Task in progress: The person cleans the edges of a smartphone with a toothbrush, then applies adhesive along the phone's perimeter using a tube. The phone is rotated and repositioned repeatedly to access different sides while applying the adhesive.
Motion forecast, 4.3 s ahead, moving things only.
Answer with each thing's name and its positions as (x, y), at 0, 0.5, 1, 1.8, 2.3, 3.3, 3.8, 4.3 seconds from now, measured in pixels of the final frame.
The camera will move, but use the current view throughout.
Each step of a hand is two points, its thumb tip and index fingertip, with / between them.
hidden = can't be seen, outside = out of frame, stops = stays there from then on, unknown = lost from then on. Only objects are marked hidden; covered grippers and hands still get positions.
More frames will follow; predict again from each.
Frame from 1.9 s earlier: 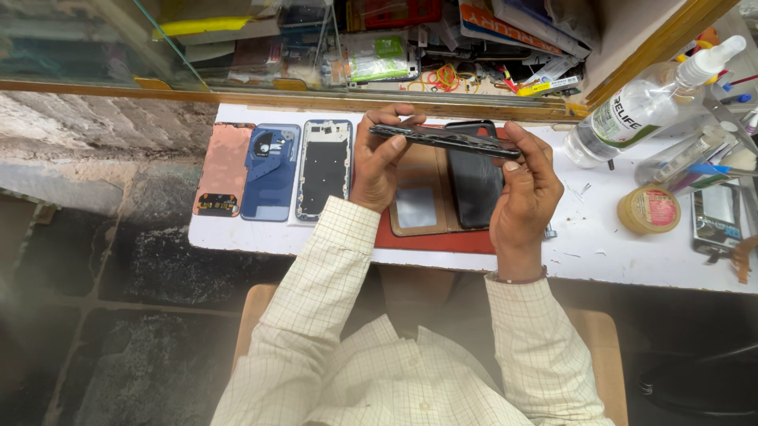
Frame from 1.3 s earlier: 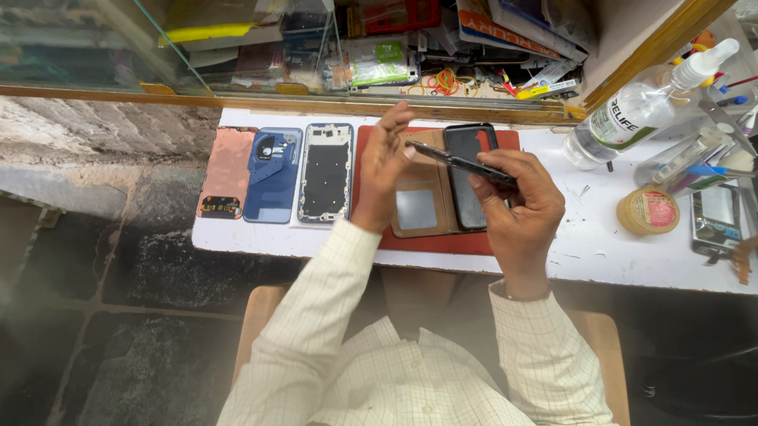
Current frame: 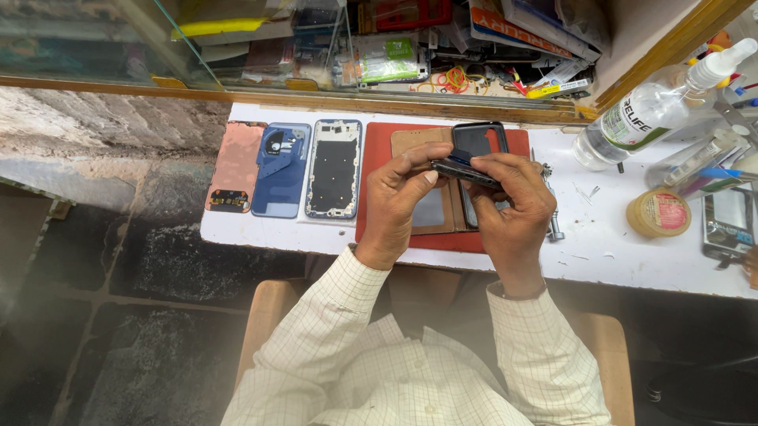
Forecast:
black smartphone with colorful wallpaper: (464, 172) (463, 165) (464, 140) (372, 98) (424, 99) (477, 159) (509, 148) (518, 151)
blue flip phone case with tan lining: (451, 181) (451, 181) (451, 181) (442, 126) (490, 124) (655, 151) outside (733, 146)
left hand: (433, 175)/(444, 150) (433, 171)/(442, 145) (432, 153)/(391, 106) (330, 105)/(332, 90) (388, 115)/(386, 104) (457, 161)/(451, 148) (495, 145)/(492, 138) (506, 150)/(501, 146)
right hand: (467, 179)/(474, 159) (465, 172)/(473, 153) (486, 154)/(501, 137) (462, 151)/(491, 118) (510, 136)/(529, 104) (657, 193)/(669, 168) outside unknown

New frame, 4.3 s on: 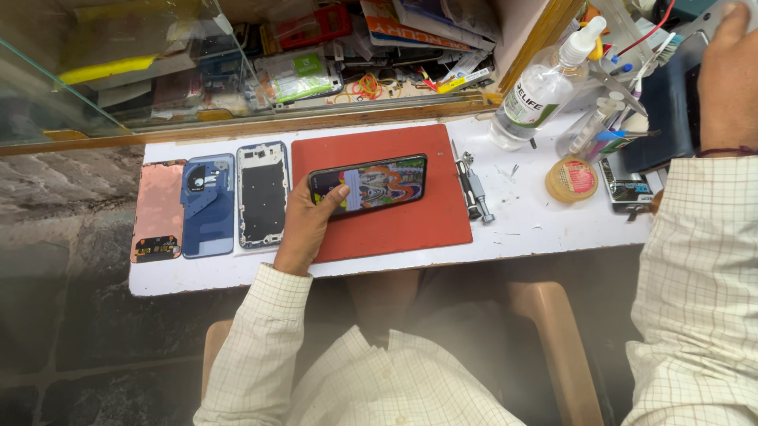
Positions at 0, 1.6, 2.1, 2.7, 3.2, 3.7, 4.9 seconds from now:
black smartphone with colorful wallpaper: (367, 185) (345, 192) (344, 198) (326, 191) stops
purple and white toothbrush: hidden (661, 57) (605, 66) (346, 314) (298, 243) (303, 239) (365, 217)
left hand: (347, 187)/(344, 180) (321, 198)/(313, 180) (317, 205)/(309, 188) (296, 201)/(298, 183) (297, 210)/(296, 193) stops

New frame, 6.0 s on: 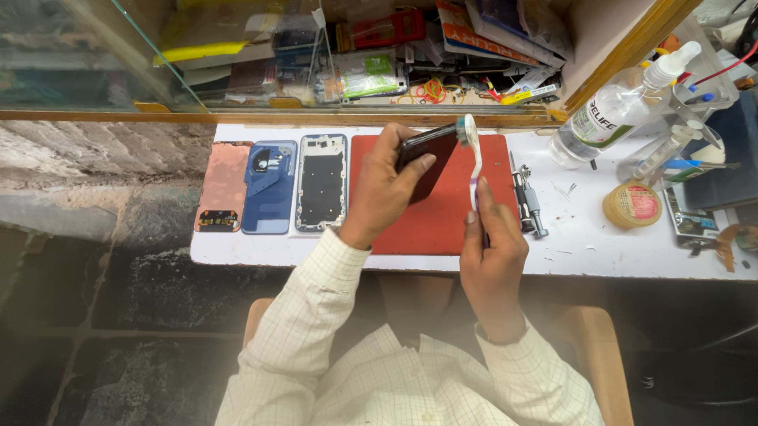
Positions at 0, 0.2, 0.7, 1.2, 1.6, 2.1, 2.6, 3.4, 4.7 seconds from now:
black smartphone with colorful wallpaper: (426, 159) (433, 149) (416, 156) (446, 146) (453, 184) (430, 183) (428, 180) (440, 160) (465, 152)
purple and white toothbrush: (474, 183) (434, 191) (446, 182) (531, 184) (502, 211) (403, 221) (393, 215) (503, 202) (470, 189)
left hand: (431, 157)/(423, 142) (428, 153)/(427, 128) (421, 153)/(419, 125) (438, 173)/(425, 156) (436, 197)/(438, 176) (407, 196)/(403, 177) (404, 193)/(401, 178) (443, 158)/(436, 139) (461, 152)/(468, 133)
right hand: (467, 218)/(474, 182) (455, 218)/(458, 174) (447, 215)/(449, 167) (514, 219)/(526, 189) (501, 237)/(505, 206) (419, 255)/(419, 213) (415, 243)/(414, 200) (497, 237)/(507, 207) (477, 220)/(477, 180)

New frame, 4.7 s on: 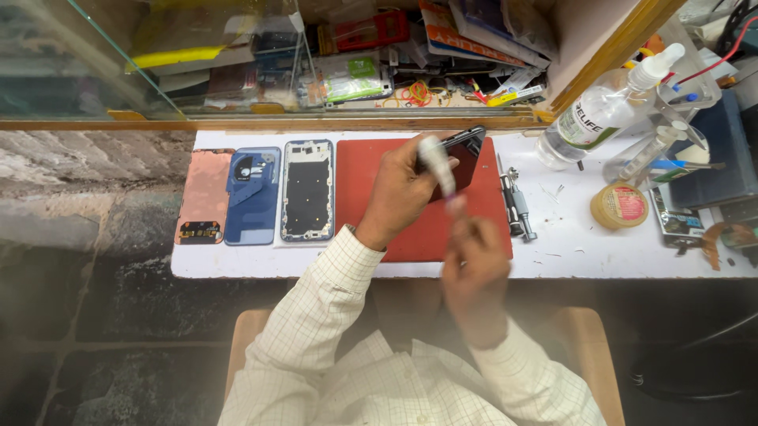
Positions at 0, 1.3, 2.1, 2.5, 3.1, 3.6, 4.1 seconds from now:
black smartphone with colorful wallpaper: (450, 162) (417, 165) (453, 172) (428, 171) (421, 190) (418, 184) (429, 181)
purple and white toothbrush: (455, 204) (575, 183) (572, 202) stops
left hand: (446, 163)/(452, 143) (413, 164)/(405, 146) (405, 198)/(411, 178) (405, 203)/(386, 173) (399, 172)/(393, 162) (398, 168)/(395, 163) (357, 159)/(377, 156)
right hand: (464, 234)/(463, 193) (580, 214)/(580, 191) (475, 217)/(486, 189) (444, 193)/(448, 177) (432, 209)/(431, 184) (434, 187)/(432, 185) (493, 207)/(483, 181)

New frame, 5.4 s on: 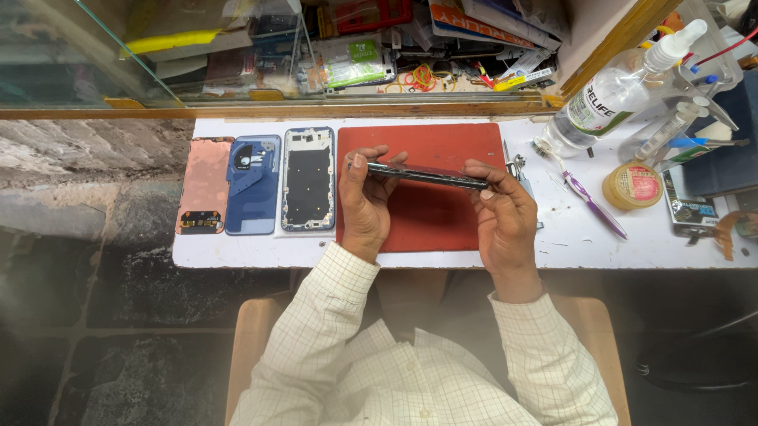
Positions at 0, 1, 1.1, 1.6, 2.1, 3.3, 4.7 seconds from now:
black smartphone with colorful wallpaper: (426, 175) (423, 196) stops
left hand: (358, 158)/(371, 156) (391, 174)/(378, 169) (392, 174)/(379, 168) (404, 192)/(385, 170) (402, 196)/(396, 180) (394, 201)/(382, 177) (427, 232)/(410, 165)
right hand: (488, 195)/(475, 172) (470, 192)/(477, 179) (469, 191)/(478, 180) (469, 195)/(479, 179) (723, 32)/(729, 23) (648, 70)/(673, 47) (664, 78)/(695, 56)

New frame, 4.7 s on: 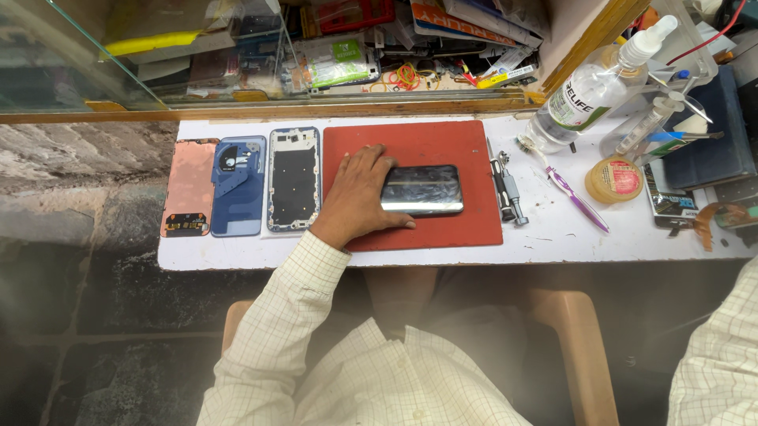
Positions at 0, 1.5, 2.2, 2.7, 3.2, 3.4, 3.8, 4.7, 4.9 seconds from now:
white adhesive tube: hidden (476, 207) (468, 200) (463, 202) (510, 200) (511, 201) (509, 204) (485, 222) (476, 222)
small white tube cap: hidden (411, 184) (414, 181) (375, 149) (344, 124) (342, 123) (335, 120) stops
left hand: (411, 228)/(393, 161) (417, 188)/(423, 176) (424, 189)/(412, 190) (412, 170)/(405, 177) (352, 117)/(346, 112) (361, 115)/(347, 104) (423, 214)/(401, 163) (410, 190)/(395, 175) (410, 189)/(395, 177)
right hand: (636, 70)/(665, 47) (540, 214)/(494, 182) (483, 210)/(481, 187) (480, 209)/(478, 187) (523, 207)/(522, 187) (525, 208)/(523, 188) (517, 213)/(521, 194) (486, 235)/(501, 216) (477, 235)/(491, 215)

